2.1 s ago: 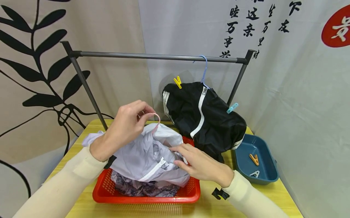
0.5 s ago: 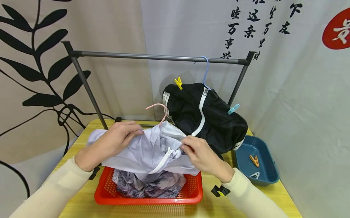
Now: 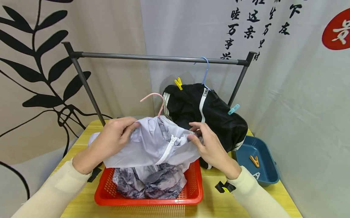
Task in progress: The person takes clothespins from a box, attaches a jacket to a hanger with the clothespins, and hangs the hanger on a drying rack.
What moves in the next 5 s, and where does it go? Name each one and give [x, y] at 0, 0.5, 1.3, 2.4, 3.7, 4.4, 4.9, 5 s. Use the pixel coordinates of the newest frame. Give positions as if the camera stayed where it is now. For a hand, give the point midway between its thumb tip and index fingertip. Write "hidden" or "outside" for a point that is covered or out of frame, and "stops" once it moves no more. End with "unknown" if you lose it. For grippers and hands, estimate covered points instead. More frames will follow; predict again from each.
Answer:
lavender and white zip jacket: [150, 154] [151, 153] [155, 154] [153, 153] [151, 148] [151, 146] [151, 151] [150, 151]
pink hanger: [159, 114] [164, 112] [180, 122] [176, 119] [151, 101] [153, 99] [149, 106] [147, 107]
left hand: [136, 129] [134, 126] [131, 130] [111, 128] [105, 125] [109, 123] [119, 118] [124, 117]
right hand: [186, 132] [188, 145] [190, 139] [187, 138] [199, 134] [197, 132] [195, 134] [194, 135]

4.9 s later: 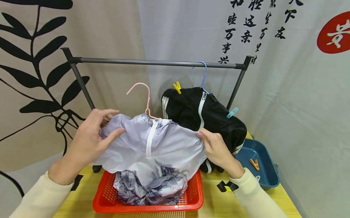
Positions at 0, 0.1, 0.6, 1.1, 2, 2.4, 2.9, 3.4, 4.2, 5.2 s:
lavender and white zip jacket: [150, 156] [150, 156] [152, 159] [151, 158] [152, 152] [151, 148] [151, 151] [154, 156] [154, 150] [154, 147]
pink hanger: [148, 111] [146, 112] [135, 116] [145, 116] [156, 102] [157, 98] [163, 101] [178, 119] [180, 117] [180, 116]
left hand: [118, 123] [123, 122] [157, 127] [152, 116] [107, 130] [105, 125] [106, 123] [122, 130] [142, 156] [153, 160]
right hand: [194, 138] [193, 139] [187, 143] [192, 144] [200, 134] [200, 131] [193, 133] [175, 114] [178, 111] [178, 110]

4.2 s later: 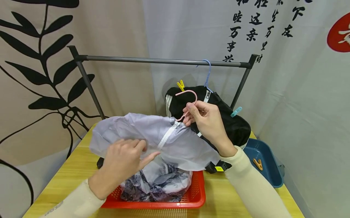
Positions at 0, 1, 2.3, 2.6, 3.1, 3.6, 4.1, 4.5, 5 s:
lavender and white zip jacket: [157, 147] [157, 145] [157, 155] [156, 154] stops
pink hanger: [184, 116] [183, 115] [169, 114] [161, 109] [154, 106] [152, 105] stops
left hand: [145, 153] [156, 157] [126, 129] [121, 130] [116, 132] [113, 131] [111, 133] stops
right hand: [182, 109] [182, 108] [185, 117] [196, 124] [221, 129] [256, 126] [254, 142] [252, 164] [255, 177]

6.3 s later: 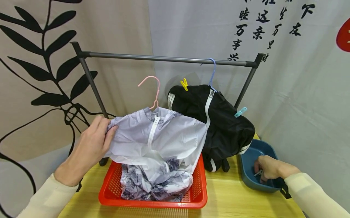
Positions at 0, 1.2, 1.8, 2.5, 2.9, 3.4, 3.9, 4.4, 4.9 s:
pink hanger: [156, 102] [165, 112] [166, 106] [167, 106] [168, 106] [170, 106] [176, 97] [176, 109] [176, 110]
gray clothespin: [259, 173] [258, 160] [248, 157] [211, 138] [200, 129] [180, 122] [152, 120] [140, 122] [134, 119]
left hand: [111, 130] [113, 132] [115, 131] [114, 132] [116, 130] [118, 131] [122, 131] [124, 132] [126, 133]
right hand: [256, 175] [251, 163] [242, 159] [209, 142] [196, 128] [179, 118] [150, 114] [133, 118] [129, 121]

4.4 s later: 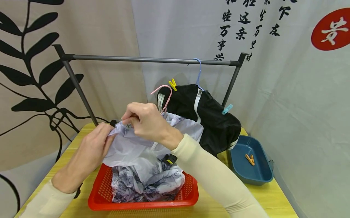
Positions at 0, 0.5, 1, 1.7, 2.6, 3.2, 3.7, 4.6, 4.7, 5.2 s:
pink hanger: [165, 109] [165, 110] [162, 111] [158, 109] [153, 110] stops
gray clothespin: [128, 124] [122, 121] [122, 124] [118, 125] [113, 127] stops
left hand: [113, 135] [115, 136] [111, 138] [108, 137] [103, 138] [102, 140] stops
right hand: [121, 120] [117, 123] [119, 126] [162, 132] [195, 138] [231, 133] [248, 130] [243, 152] [244, 154] [243, 158]

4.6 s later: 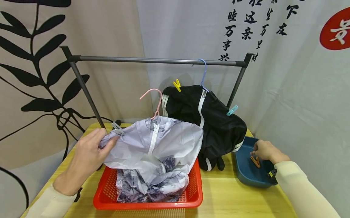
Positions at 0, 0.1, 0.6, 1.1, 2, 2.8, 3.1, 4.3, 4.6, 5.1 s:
orange clothespin: [255, 161] [255, 161] [253, 162] [253, 161] [252, 147] [246, 139] [235, 139] [189, 127] [186, 124] [184, 125]
right hand: [249, 154] [249, 156] [248, 160] [248, 159] [249, 144] [247, 138] [236, 137] [190, 127] [186, 123] [182, 122]

